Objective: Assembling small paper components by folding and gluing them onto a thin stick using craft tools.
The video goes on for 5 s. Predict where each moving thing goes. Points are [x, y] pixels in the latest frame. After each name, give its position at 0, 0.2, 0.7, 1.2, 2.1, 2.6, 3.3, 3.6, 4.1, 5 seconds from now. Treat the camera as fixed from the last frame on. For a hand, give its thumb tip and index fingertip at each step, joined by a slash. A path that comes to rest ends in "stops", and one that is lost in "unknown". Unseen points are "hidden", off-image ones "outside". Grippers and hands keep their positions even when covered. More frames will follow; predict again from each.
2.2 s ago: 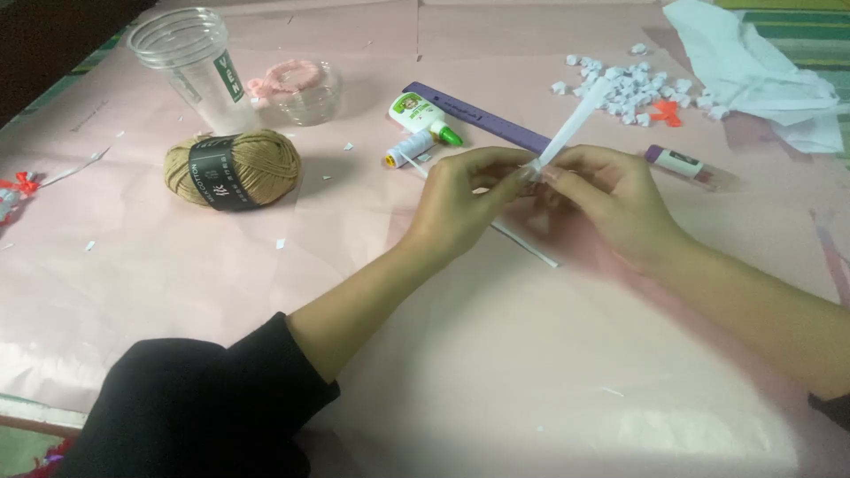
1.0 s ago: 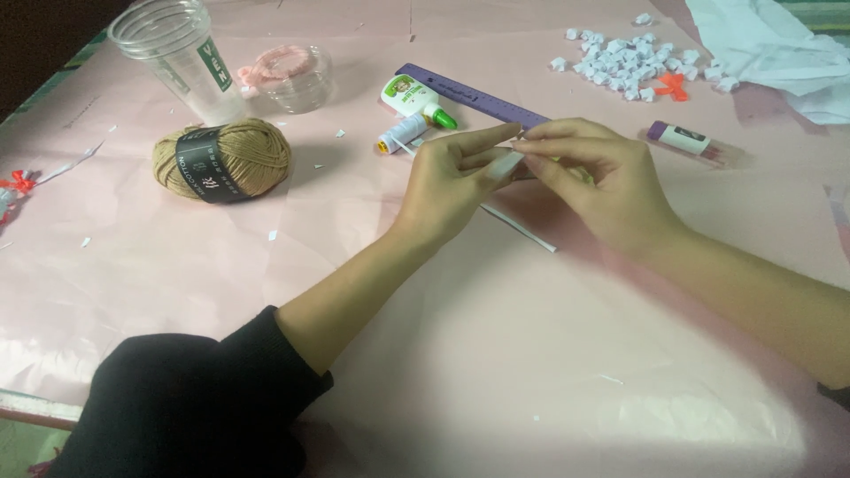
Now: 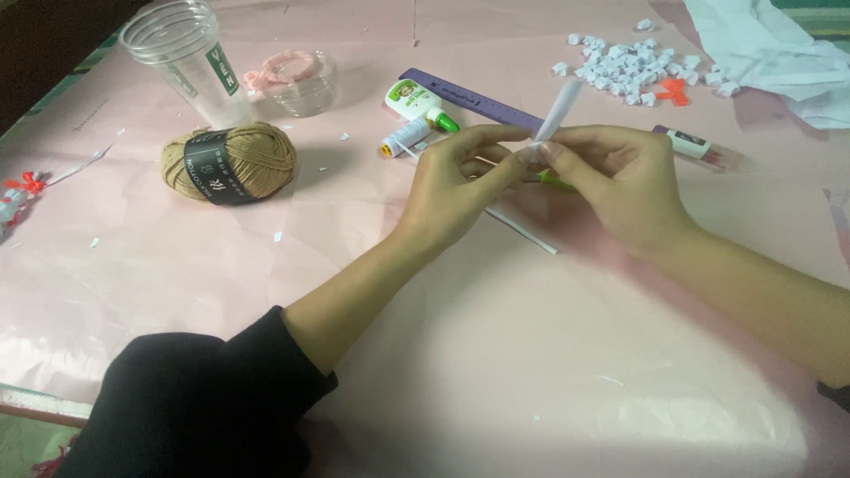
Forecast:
white knotted paper strip: [541, 138] [539, 145] [541, 143] [540, 144] [536, 139] [534, 141] [530, 140] [531, 143] [527, 144] [513, 134]
left hand: [536, 158]/[534, 133] [537, 159]/[531, 148] [529, 160]/[535, 142] [534, 155]/[535, 140] [515, 147]/[522, 149] [524, 150]/[529, 144] [513, 147]/[516, 141] [517, 151]/[520, 144] [522, 151]/[526, 128] [488, 143]/[491, 99]
right hand: [537, 150]/[534, 142] [535, 146]/[535, 140] [546, 144]/[543, 140] [545, 142]/[541, 145] [547, 151]/[540, 158] [545, 152]/[537, 109] [551, 142]/[560, 141] [551, 140]/[559, 141] [544, 152]/[541, 140] [546, 163]/[555, 95]

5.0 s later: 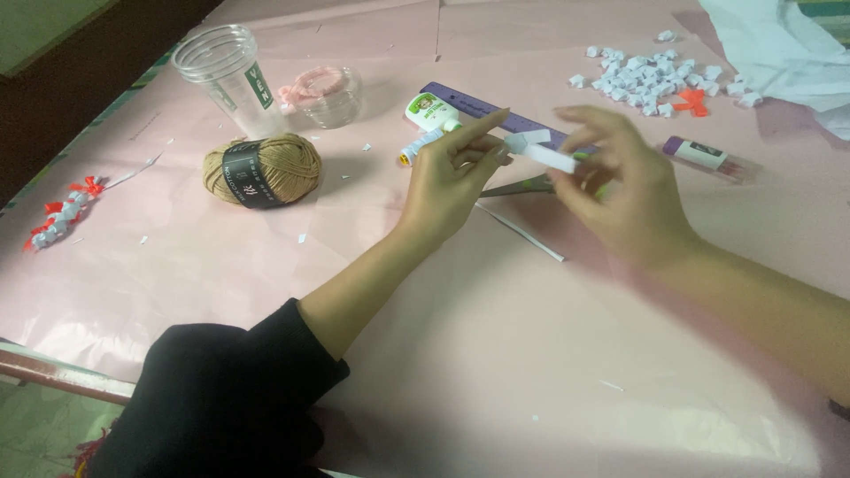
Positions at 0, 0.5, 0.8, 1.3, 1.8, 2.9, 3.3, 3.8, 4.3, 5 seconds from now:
white knotted paper strip: [523, 145] [530, 158] [537, 167] [555, 167] [540, 169] [540, 161] [534, 161] [530, 148] [524, 153] [541, 157]
left hand: [500, 154]/[504, 111] [519, 161]/[529, 137] [522, 172]/[527, 130] [540, 189]/[540, 123] [539, 177]/[538, 126] [543, 170]/[541, 141] [543, 157]/[541, 142] [520, 147]/[519, 134] [510, 144]/[521, 136] [540, 169]/[537, 143]
right hand: [556, 173]/[563, 108] [556, 171]/[529, 168] [559, 177]/[530, 177] [563, 166]/[543, 161] [549, 162]/[547, 152] [543, 156]/[542, 152] [547, 160]/[545, 151] [589, 144]/[563, 142] [525, 209]/[522, 197] [544, 167]/[545, 161]

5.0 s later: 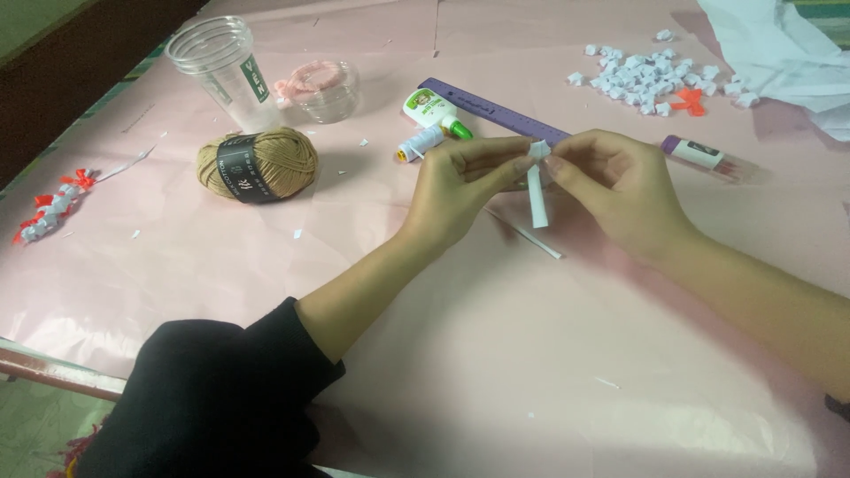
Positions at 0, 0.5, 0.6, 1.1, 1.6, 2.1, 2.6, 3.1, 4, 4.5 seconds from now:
white knotted paper strip: [538, 154] [536, 159] [537, 155] [537, 157] [535, 154] [544, 154] [550, 153] [550, 155] [548, 167] [551, 179]
left hand: [537, 166]/[535, 141] [537, 167]/[538, 140] [538, 165]/[537, 129] [520, 140]/[505, 100] [545, 164]/[536, 151] [540, 181]/[544, 160] [537, 183]/[541, 165] [535, 180]/[541, 167] [541, 181]/[545, 172] [537, 188]/[547, 179]
right hand: [541, 164]/[542, 158] [540, 167]/[538, 164] [542, 161]/[540, 161] [546, 170]/[538, 168] [536, 176]/[531, 170] [534, 162]/[529, 161] [538, 163]/[538, 167] [535, 166]/[541, 167] [541, 157]/[543, 174] [551, 173]/[535, 180]

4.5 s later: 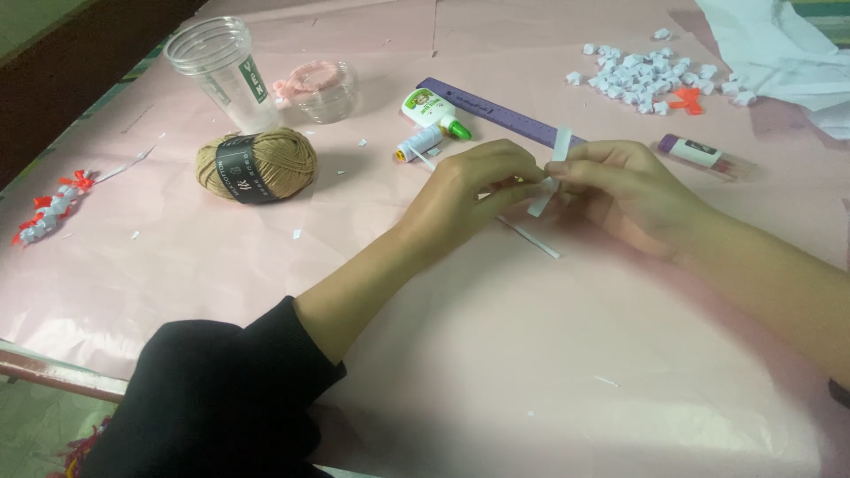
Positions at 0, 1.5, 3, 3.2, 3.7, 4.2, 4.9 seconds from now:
white knotted paper strip: [551, 179] [554, 163] [541, 157] [542, 158] [537, 152] [543, 164] [549, 158]
left hand: [537, 188]/[547, 179] [535, 182]/[531, 174] [546, 168]/[547, 159] [537, 163]/[543, 159] [522, 152]/[546, 147] [534, 163]/[553, 156] [531, 161]/[553, 151]
right hand: [551, 173]/[536, 181] [546, 180]/[543, 177] [546, 168]/[551, 149] [541, 171]/[548, 150] [555, 161]/[555, 145] [555, 159]/[551, 154] [563, 144]/[562, 154]

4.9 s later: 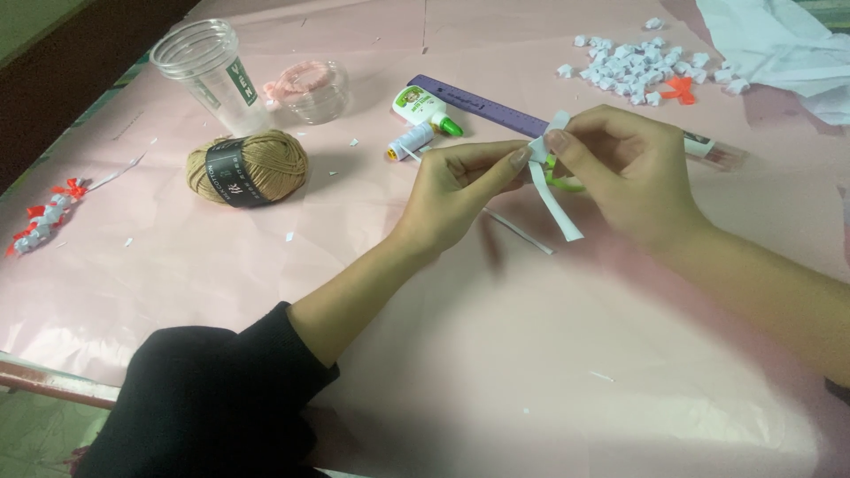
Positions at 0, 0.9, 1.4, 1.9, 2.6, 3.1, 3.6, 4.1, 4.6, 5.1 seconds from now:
left hand: [520, 155]/[543, 145] [533, 171]/[542, 168] [529, 170]/[537, 166] [525, 170]/[533, 159] [529, 159]/[522, 160] [522, 160]/[531, 147] [521, 157]/[532, 153] [523, 161]/[537, 158] [517, 154]/[539, 153] [526, 158]/[537, 161]
right hand: [552, 138]/[552, 147] [549, 147]/[545, 152] [548, 145]/[538, 125] [543, 154]/[538, 153] [544, 148]/[542, 150] [545, 148]/[540, 146] [548, 148]/[555, 134] [553, 139]/[581, 126] [552, 141]/[583, 129] [544, 153]/[578, 138]

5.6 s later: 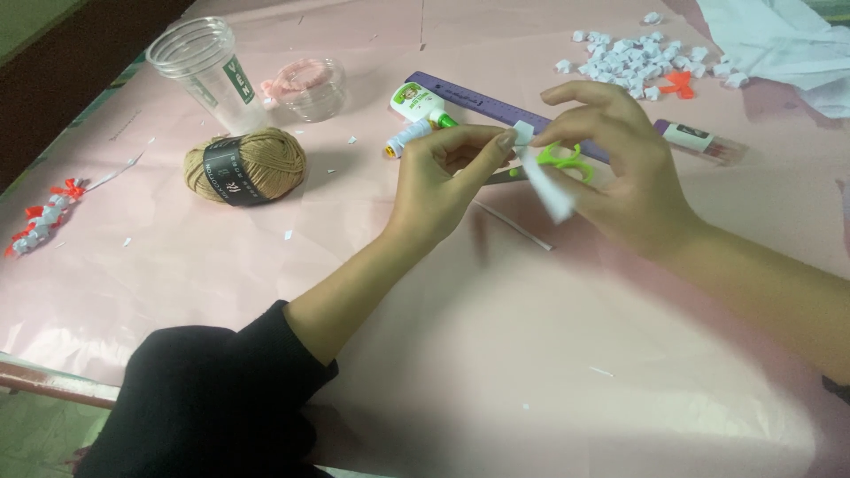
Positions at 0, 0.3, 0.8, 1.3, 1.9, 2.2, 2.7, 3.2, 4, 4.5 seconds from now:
white knotted paper strip: [523, 138] [529, 141] [535, 150] [535, 149] [541, 143] [541, 153] [539, 140] [534, 139] [538, 146] [520, 132]
left hand: [506, 141]/[518, 140] [518, 148]/[526, 150] [523, 156]/[531, 159] [533, 156]/[536, 167] [524, 155]/[537, 154] [524, 157]/[537, 165] [519, 148]/[532, 154] [514, 147]/[532, 148] [529, 154]/[532, 165] [511, 141]/[516, 145]
right hand: [536, 164]/[540, 145] [544, 145]/[551, 143] [549, 145]/[557, 141] [550, 137]/[553, 139] [552, 131]/[560, 138] [548, 141]/[549, 134] [554, 128]/[557, 123] [541, 139]/[534, 136] [548, 134]/[541, 153] [563, 127]/[567, 121]

